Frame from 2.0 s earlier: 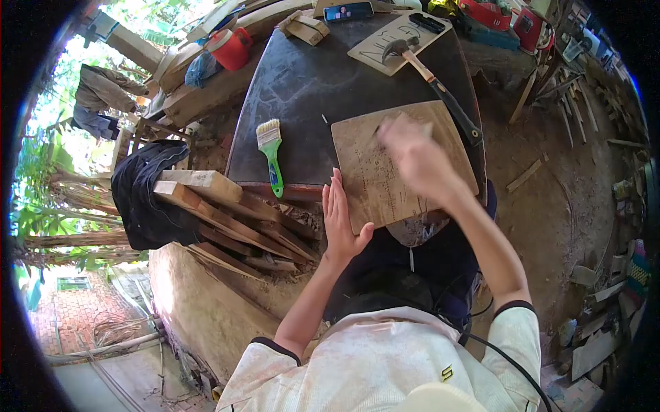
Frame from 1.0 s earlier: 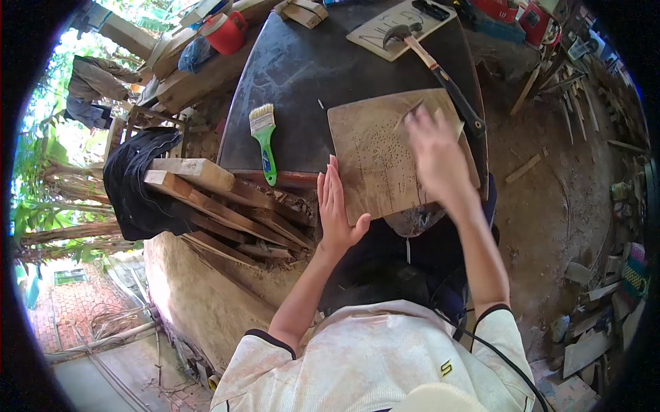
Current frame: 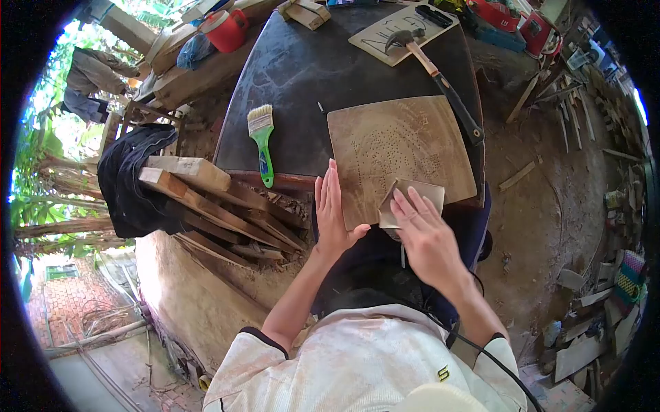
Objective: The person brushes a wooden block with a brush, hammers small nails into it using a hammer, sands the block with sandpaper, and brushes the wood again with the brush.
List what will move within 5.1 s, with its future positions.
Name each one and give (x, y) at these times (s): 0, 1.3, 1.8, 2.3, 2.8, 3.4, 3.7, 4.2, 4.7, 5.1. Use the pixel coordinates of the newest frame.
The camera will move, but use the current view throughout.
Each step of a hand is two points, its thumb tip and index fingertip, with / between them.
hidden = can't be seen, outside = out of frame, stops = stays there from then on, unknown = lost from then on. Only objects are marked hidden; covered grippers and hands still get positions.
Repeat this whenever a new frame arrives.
piece of sandpaper: (410, 204) (406, 101) (417, 107) (401, 180) (415, 196) (383, 125) (417, 146) (421, 178) (371, 150) (399, 101)
right hand: (411, 222)/(403, 196) (392, 113)/(385, 92) (407, 127)/(400, 110) (407, 198)/(391, 176) (417, 215)/(406, 195) (384, 140)/(366, 125) (418, 165)/(403, 146) (422, 198)/(410, 175) (375, 167)/(361, 150) (390, 114)/(378, 96)

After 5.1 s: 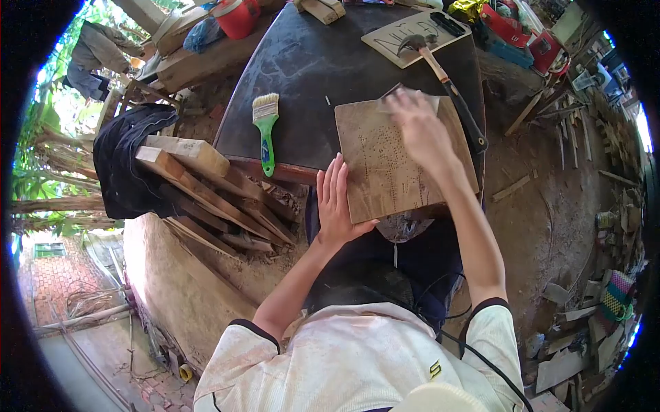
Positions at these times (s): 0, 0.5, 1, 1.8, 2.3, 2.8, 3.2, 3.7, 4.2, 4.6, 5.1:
piece of sandpaper: (407, 102) (439, 103) (427, 185) (316, 111) (322, 114) stops
green-handled paintbrush: (266, 129) (266, 129) (266, 129) (266, 129) (250, 123) (396, 201) (430, 175) (375, 148) (373, 149) (368, 112) (419, 94)
left hand: (382, 222)/(342, 165) (382, 223)/(343, 167) (381, 222)/(345, 165) (316, 116)/(293, 105) (260, 136)/(244, 118) (395, 221)/(372, 159) (351, 174)/(339, 140) (333, 165)/(317, 135) (334, 165)/(311, 135) (339, 169)/(305, 131) (348, 176)/(310, 131)
right hand: (398, 114)/(387, 96) (431, 114)/(424, 101) (428, 213)/(421, 193) (434, 159)/(420, 156) (436, 161)/(421, 155) (405, 199)/(396, 167) (407, 169)/(403, 143) (368, 141)/(358, 121) (383, 132)/(371, 118) (381, 114)/(379, 102) (425, 101)/(426, 98)

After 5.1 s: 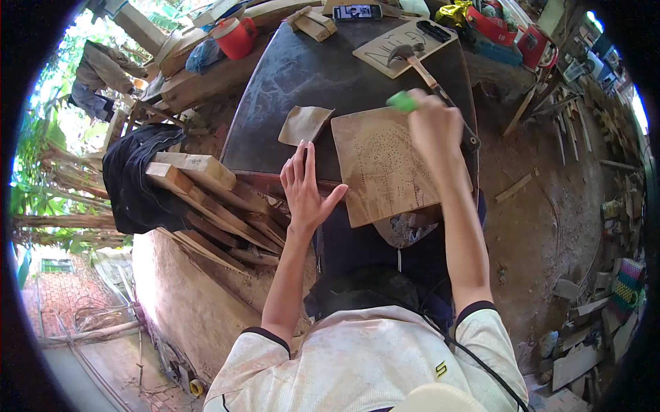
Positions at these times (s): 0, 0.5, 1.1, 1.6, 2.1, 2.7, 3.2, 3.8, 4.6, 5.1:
green-handled paintbrush: (408, 101) (427, 123) (376, 188) (395, 182) (390, 193) (373, 234) (386, 249) (465, 187) (351, 159) (391, 225)
left hand: (346, 183)/(309, 143) (347, 182)/(311, 143) (335, 174)/(313, 145) unknown
right hand: (415, 107)/(415, 104) (434, 123)/(431, 111) (389, 173)/(378, 154) (402, 167)/(392, 146) (400, 176)/(387, 154) (379, 225)/(359, 200) (386, 241)/(365, 217) (460, 184)/(454, 165) (353, 165)/(338, 156) (389, 225)/(361, 221)

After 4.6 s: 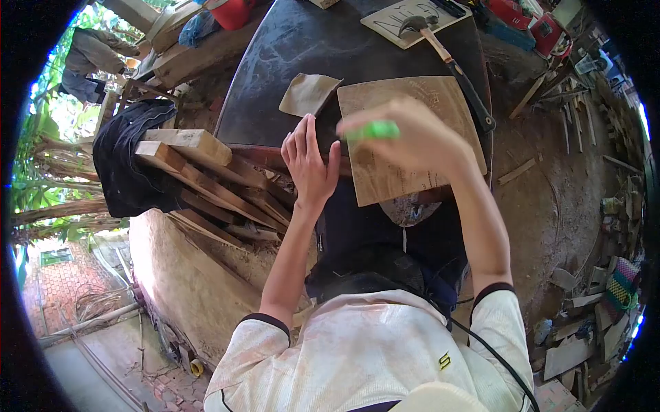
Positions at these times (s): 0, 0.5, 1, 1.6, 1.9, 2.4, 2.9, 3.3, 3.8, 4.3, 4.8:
green-handled paintbrush: (363, 132) (408, 208) (414, 196) (431, 175) (419, 104) (470, 165) (463, 139) (491, 116) (487, 114) (447, 78) (513, 159)
left hand: (338, 143)/(309, 116) (335, 142)/(309, 115) (335, 143)/(310, 116) (335, 143)/(311, 117) (334, 141)/(312, 116) (335, 142)/(313, 116) (334, 143)/(312, 117) (334, 142)/(314, 116) (334, 142)/(314, 116) (336, 143)/(313, 117) (359, 183)/(361, 140)
right hand: (364, 139)/(346, 129) (403, 206)/(372, 201) (415, 203)/(379, 188) (419, 184)/(396, 171) (406, 122)/(391, 109) (456, 188)/(438, 176) (446, 150)/(429, 136) (481, 135)/(470, 121) (480, 129)/(470, 120) (436, 87)/(425, 74) (495, 157)/(492, 141)

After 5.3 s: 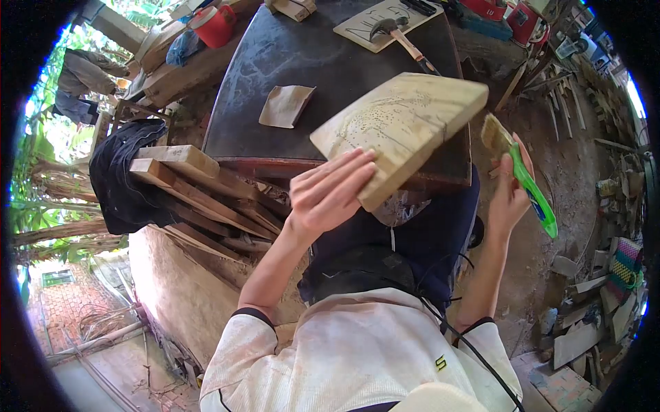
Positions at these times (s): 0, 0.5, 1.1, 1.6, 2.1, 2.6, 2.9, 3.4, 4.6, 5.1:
square wooden block: (398, 132) (336, 74) (333, 70) (328, 73) (328, 73) (331, 76) (333, 76) (330, 76) (340, 82) (339, 84)
green-handled paintbrush: (517, 168) (443, 61) (347, 138) (408, 84) (406, 68) (390, 118) (424, 74) (404, 113) (459, 105) (437, 94)
left hand: (360, 173)/(367, 158) (274, 92)/(272, 86) (272, 96)/(265, 80) (269, 97)/(264, 87) (271, 102)/(266, 93) (279, 110)/(270, 93) (283, 112)/(274, 94) (275, 109)/(265, 91) (302, 116)/(286, 96) (301, 116)/(286, 97)
right hand: (506, 155)/(513, 137) (403, 53)/(407, 36) (332, 133)/(306, 111) (381, 84)/(372, 68) (390, 67)/(387, 47) (368, 107)/(369, 79) (401, 78)/(396, 64) (386, 115)/(377, 99) (449, 111)/(439, 95) (437, 99)/(432, 88)

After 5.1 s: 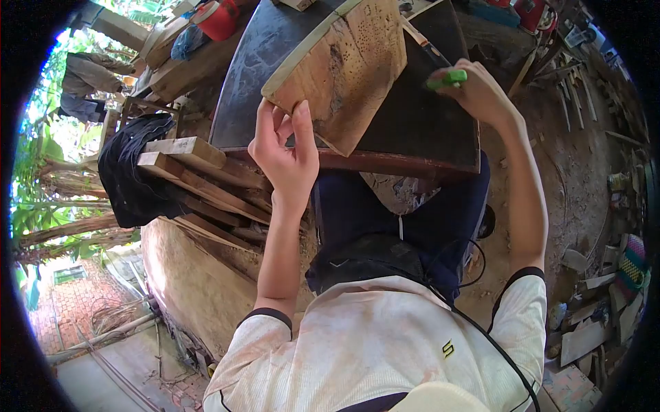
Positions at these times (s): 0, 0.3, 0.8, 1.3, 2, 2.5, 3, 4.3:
green-handled paintbrush: (443, 79) (441, 79) (445, 63) (455, 100) (452, 102) (409, 101) (435, 129) (473, 97)
left hand: (300, 103)/(285, 85) (292, 101)/(278, 83) (300, 105)/(285, 87) (310, 107)/(292, 88) (309, 107)/(289, 88) (304, 106)/(286, 86) (292, 101)/(278, 84) (320, 113)/(300, 90)
right hand: (443, 84)/(438, 73) (437, 86)/(435, 76) (439, 78)/(434, 66) (456, 107)/(442, 94) (458, 109)/(444, 95) (394, 117)/(389, 103) (421, 134)/(424, 123) (457, 100)/(458, 93)

